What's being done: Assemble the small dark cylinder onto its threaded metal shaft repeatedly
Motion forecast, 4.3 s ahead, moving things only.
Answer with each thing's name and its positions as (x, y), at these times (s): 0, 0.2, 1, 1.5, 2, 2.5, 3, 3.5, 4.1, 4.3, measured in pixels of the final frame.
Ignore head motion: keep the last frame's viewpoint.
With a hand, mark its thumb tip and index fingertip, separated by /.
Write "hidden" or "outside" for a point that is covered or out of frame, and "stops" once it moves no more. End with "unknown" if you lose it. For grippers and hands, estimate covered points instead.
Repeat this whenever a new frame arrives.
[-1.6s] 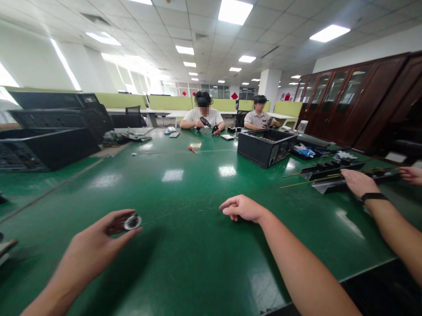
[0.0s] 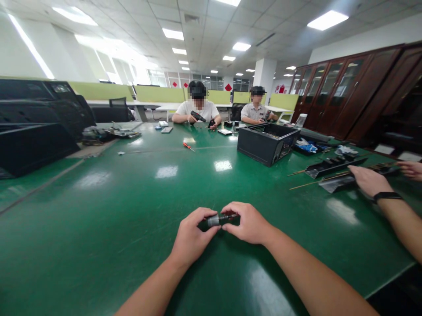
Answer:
right hand: (226, 227)/(221, 217) (225, 226)/(222, 219) (225, 223)/(223, 221) (226, 221)/(224, 220) (227, 221)/(225, 220) (227, 221)/(225, 219) (228, 219)/(226, 218) (229, 217)/(227, 216) stops

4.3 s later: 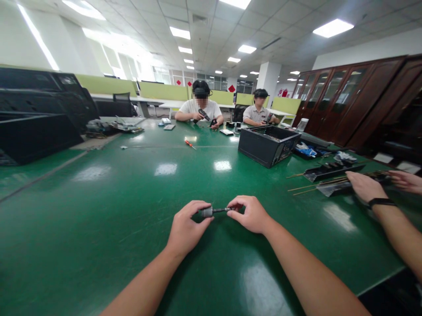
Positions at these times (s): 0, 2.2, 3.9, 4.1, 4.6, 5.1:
gray and black cylinder with threaded metal shaft: (211, 212) hidden hidden hidden hidden (124, 240)
left hand: (211, 216)/(212, 207) (159, 244)/(154, 221) unknown
right hand: (229, 213)/(227, 211) (226, 219)/(222, 221) (225, 220)/(222, 216) (224, 222)/(220, 219) stops

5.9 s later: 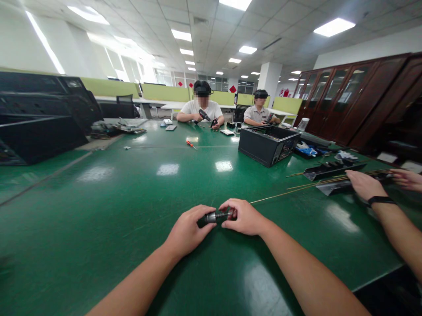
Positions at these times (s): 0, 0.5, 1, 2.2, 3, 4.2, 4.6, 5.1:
right hand: (223, 227)/(219, 213) (222, 226)/(219, 221) (222, 223)/(220, 220) (224, 221)/(222, 220) (224, 220)/(223, 218) stops

